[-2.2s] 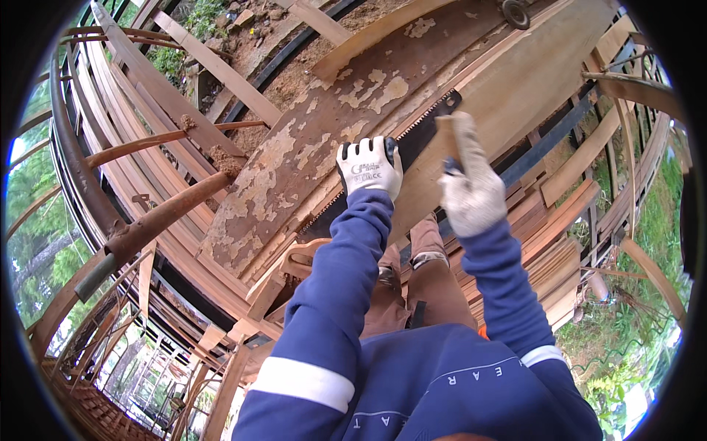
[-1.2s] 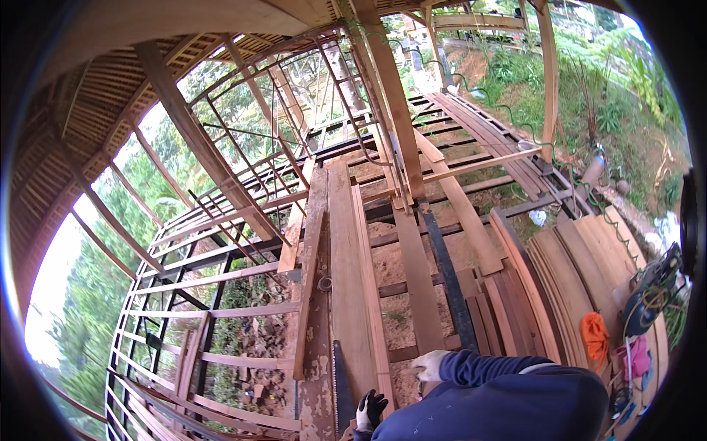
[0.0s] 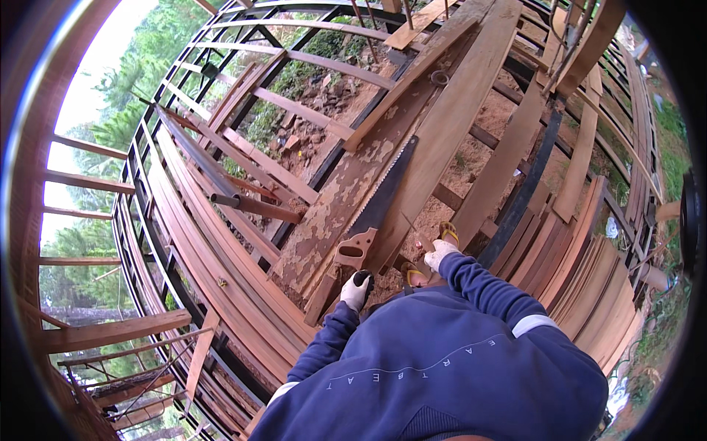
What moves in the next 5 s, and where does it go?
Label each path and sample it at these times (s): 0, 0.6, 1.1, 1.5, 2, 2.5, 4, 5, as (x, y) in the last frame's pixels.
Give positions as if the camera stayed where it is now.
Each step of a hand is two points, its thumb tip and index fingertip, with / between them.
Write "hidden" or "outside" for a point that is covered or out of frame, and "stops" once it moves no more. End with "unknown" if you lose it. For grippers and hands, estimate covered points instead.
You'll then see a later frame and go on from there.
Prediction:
metal file with wooden handle: (421, 240) (444, 225) (408, 191) (407, 193) (407, 194) (410, 170) (392, 180) (395, 181)
left hand: (370, 277)/(369, 273) (402, 217)/(395, 194) (409, 224)/(402, 203) (410, 224)/(404, 204) (411, 224)/(405, 207) (410, 221)/(406, 205) (402, 230)/(398, 211) (403, 228)/(398, 207)
right hand: (425, 258)/(428, 252) (453, 245)/(453, 236) (423, 210)/(417, 187) (425, 212)/(413, 191) (423, 210)/(414, 194) (420, 196)/(418, 177) (408, 194)/(396, 177) (410, 191)/(400, 177)

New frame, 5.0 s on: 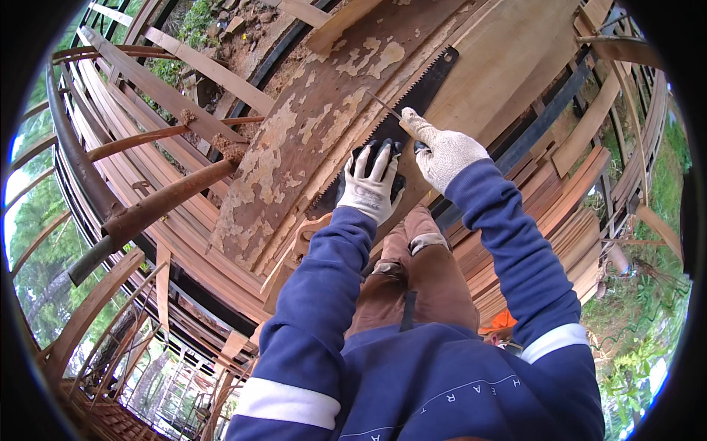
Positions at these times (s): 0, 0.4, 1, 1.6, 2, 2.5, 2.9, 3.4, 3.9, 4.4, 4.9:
metal file with wooden handle: (402, 120) (420, 151) (395, 121) (421, 147) (391, 121) (415, 152) (391, 127) (418, 153) (400, 116) (413, 158) (377, 120)
right hand: (427, 145)/(411, 114) (440, 189)/(430, 149) (421, 145)/(402, 116) (445, 181)/(432, 145) (417, 145)/(399, 116) (435, 186)/(425, 150) (417, 153)/(402, 125) (444, 185)/(430, 149) (421, 146)/(412, 108) (438, 195)/(424, 156) (405, 147)/(390, 113)

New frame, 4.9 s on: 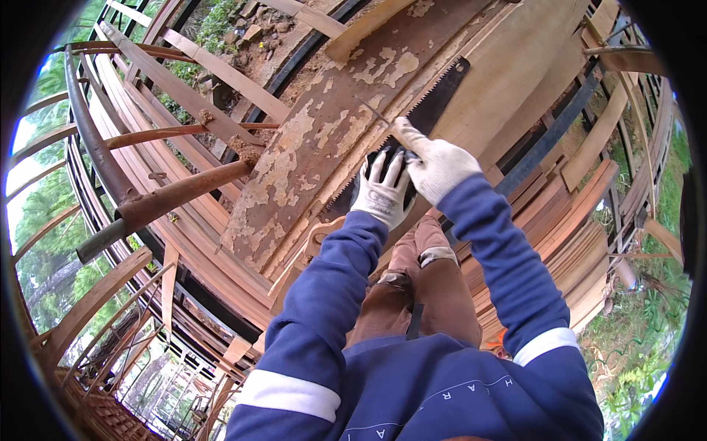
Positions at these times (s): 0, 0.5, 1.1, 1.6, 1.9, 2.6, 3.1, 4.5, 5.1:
metal file with wooden handle: (392, 128) (422, 170) (426, 170) (420, 155) (426, 167) (423, 172) (425, 177) (391, 132) (422, 180)
left hand: (412, 194)/(407, 163) (414, 192)/(407, 167) (415, 198)/(410, 173) (412, 194)/(405, 168) (413, 192)/(405, 166) (401, 204)/(395, 177) (404, 206)/(398, 181) (405, 207)/(400, 182) (406, 204)/(400, 176)
right hand: (418, 155)/(405, 121) (444, 205)/(432, 167) (446, 203)/(430, 164) (445, 191)/(435, 151) (454, 197)/(439, 161) (447, 205)/(431, 168) (451, 212)/(433, 173) (420, 164)/(403, 126) (447, 212)/(430, 175)

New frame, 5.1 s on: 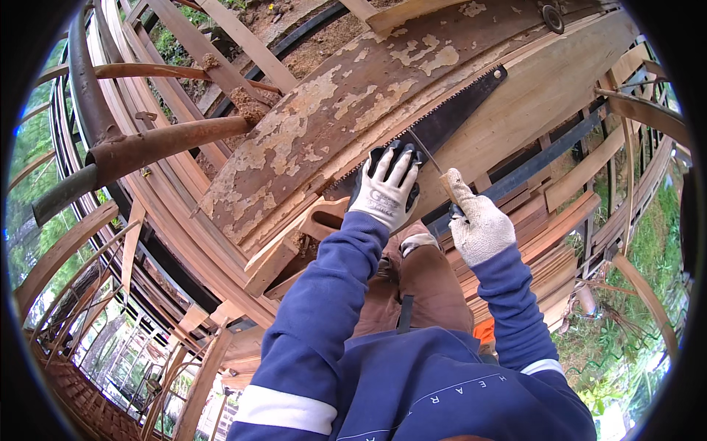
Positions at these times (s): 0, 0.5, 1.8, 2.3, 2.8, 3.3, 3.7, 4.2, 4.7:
metal file with wooden handle: (443, 175) (422, 143) (426, 160) (434, 142) (438, 171) (423, 154) (422, 158) (416, 154) (419, 162)
right hand: (460, 212)/(454, 173) (442, 177)/(429, 136) (451, 194)/(436, 153) (459, 185)/(451, 142) (461, 209)/(452, 170) (443, 185)/(431, 151) (444, 193)/(433, 155) (437, 186)/(425, 149) (440, 196)/(432, 156)

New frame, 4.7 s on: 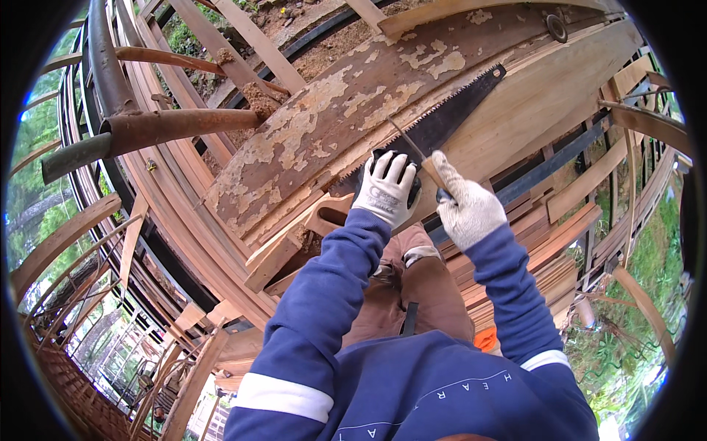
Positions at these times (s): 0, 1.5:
metal file with wooden handle: (425, 161) (509, 282)
left hand: (414, 191)/(411, 166) (367, 254)/(349, 225)
right hand: (445, 195)/(438, 155) (506, 308)/(509, 311)

